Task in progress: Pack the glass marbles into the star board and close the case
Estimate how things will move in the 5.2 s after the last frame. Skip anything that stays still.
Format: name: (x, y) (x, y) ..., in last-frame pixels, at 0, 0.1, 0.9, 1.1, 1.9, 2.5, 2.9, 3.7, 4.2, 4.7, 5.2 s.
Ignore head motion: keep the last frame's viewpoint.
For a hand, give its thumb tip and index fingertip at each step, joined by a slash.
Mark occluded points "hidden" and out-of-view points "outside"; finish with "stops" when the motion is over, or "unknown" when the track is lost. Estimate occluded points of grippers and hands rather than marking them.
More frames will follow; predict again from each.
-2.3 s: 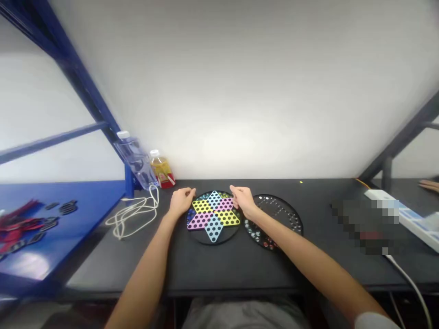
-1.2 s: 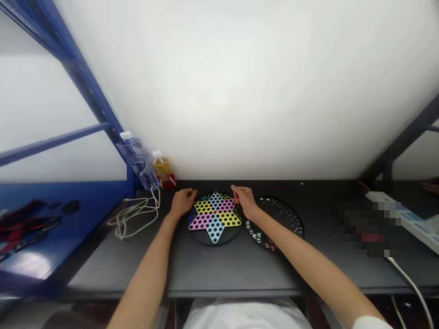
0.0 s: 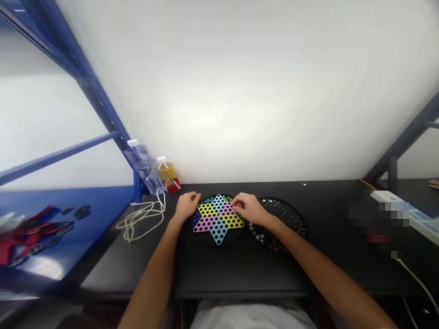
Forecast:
handful of pale blue marbles: (257, 234) (257, 234) (257, 234) (257, 234) (257, 234) (257, 234) (257, 234) (260, 220) (268, 205) (259, 212) (259, 212)
left hand: (200, 194)/(199, 201) (200, 194)/(199, 201) (205, 197)/(205, 195) (202, 200)/(204, 191) (200, 203)/(202, 199) (201, 203)/(203, 203) (199, 195)/(200, 199) stops
right hand: (235, 210)/(233, 209) (239, 206)/(238, 205) (263, 213)/(262, 213) (263, 215)/(263, 212) (268, 209)/(270, 207) (264, 206)/(265, 207) (254, 212)/(253, 212) (260, 222)/(260, 220) (261, 200)/(262, 205) (252, 210)/(255, 214) (253, 218)/(258, 219)

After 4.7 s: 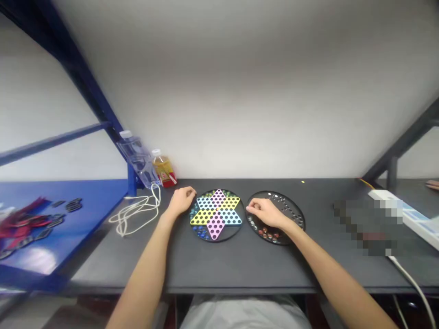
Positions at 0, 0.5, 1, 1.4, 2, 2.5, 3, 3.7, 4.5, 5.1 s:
handful of pale blue marbles: (255, 210) (256, 211) (262, 202) (257, 213) (260, 203) (257, 209) (257, 212) (244, 198) (241, 200) (240, 204)
right hand: (249, 207)/(252, 211) (249, 215)/(255, 216) (259, 193)/(257, 204) (253, 210)/(256, 219) (254, 202)/(254, 204) (249, 209)/(262, 216) (250, 217)/(250, 216) (243, 183)/(247, 192) (241, 183)/(241, 194) (240, 184)/(240, 193)

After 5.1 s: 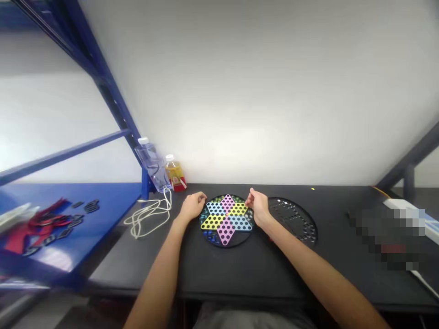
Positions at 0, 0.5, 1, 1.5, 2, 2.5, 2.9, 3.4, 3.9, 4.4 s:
round star checkers board: (226, 219) (226, 219) (226, 218) (228, 215) (229, 211) stops
round case lid with printed top: (288, 224) (286, 223) (285, 223) (287, 220) (285, 219) (286, 214) stops
handful of pale blue marbles: (250, 208) (244, 195) stops
handful of red marbles: (284, 237) (284, 237) (284, 237) (284, 237) (284, 237) (284, 237) (280, 216) (283, 203) (284, 204) (276, 209)
left hand: (204, 199)/(207, 199) (208, 197)/(209, 198) (210, 198)/(211, 196) (204, 210)/(212, 196) (207, 210)/(216, 195) (206, 203)/(212, 196) (205, 198)/(209, 195) stops
right hand: (250, 189)/(250, 197) (273, 188)/(273, 196) (275, 198)/(276, 206) (277, 198)/(277, 204) (273, 207)/(277, 205) (278, 198)/(281, 200) (267, 216)/(262, 215) (269, 207)/(267, 205) (270, 200)/(271, 208) (261, 214)/(265, 216)

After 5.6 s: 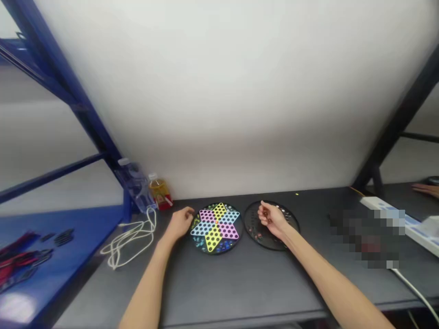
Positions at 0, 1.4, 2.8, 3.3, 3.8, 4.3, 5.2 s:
handful of red marbles: (265, 215) (264, 219) (260, 231) (256, 212) (237, 215) stops
right hand: (261, 201)/(263, 211) (259, 207)/(268, 216) (259, 238)/(262, 237) (257, 197)/(259, 206) (240, 198)/(241, 210) stops

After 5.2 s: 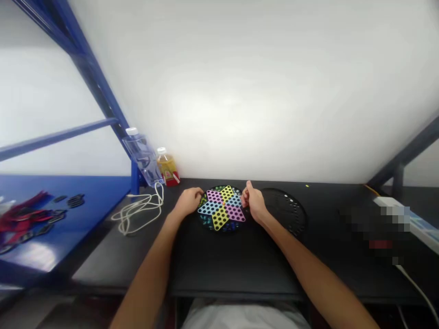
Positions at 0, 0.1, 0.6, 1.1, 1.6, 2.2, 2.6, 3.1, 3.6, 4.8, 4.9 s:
round case lid with printed top: (279, 212) (279, 212) (279, 212) (279, 212) (279, 212) (279, 212) (279, 212) (277, 212) (281, 206) (250, 207) (248, 207)
handful of red marbles: (246, 200) (246, 200) (248, 203) (247, 208) (248, 209) (248, 209) (248, 209) (248, 209) (248, 209) hidden hidden
left hand: (200, 194)/(205, 194) (200, 194)/(205, 194) (200, 194)/(205, 194) (200, 194)/(205, 194) (199, 194)/(204, 194) (199, 194)/(204, 194) (200, 193)/(204, 194) (202, 194)/(203, 196) (204, 196)/(205, 197) (226, 201)/(225, 194) (226, 200)/(226, 195)
right hand: (249, 182)/(247, 197) (250, 182)/(246, 196) (252, 182)/(248, 194) (249, 184)/(247, 195) (243, 201)/(249, 205) (246, 201)/(248, 200) (251, 196)/(252, 199) (292, 198)/(297, 196) (298, 189)/(300, 189) (240, 226)/(235, 220) (258, 206)/(254, 202)

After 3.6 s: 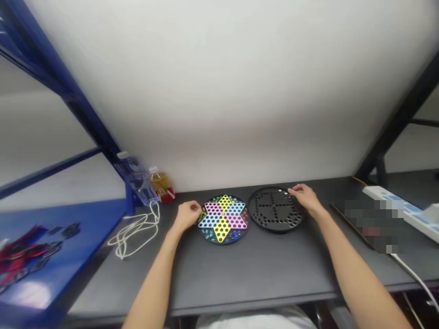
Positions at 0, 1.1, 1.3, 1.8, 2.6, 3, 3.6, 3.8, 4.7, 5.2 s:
round case lid with printed top: (276, 209) (244, 214) stops
left hand: (200, 209)/(202, 210) (221, 211)/(220, 204) (222, 210)/(221, 205) (221, 209)/(223, 205) (205, 207)/(201, 198) unknown
right hand: (290, 190)/(293, 190) (236, 235)/(230, 230) (252, 212)/(249, 209) (262, 204)/(259, 201) (271, 201)/(272, 192) unknown

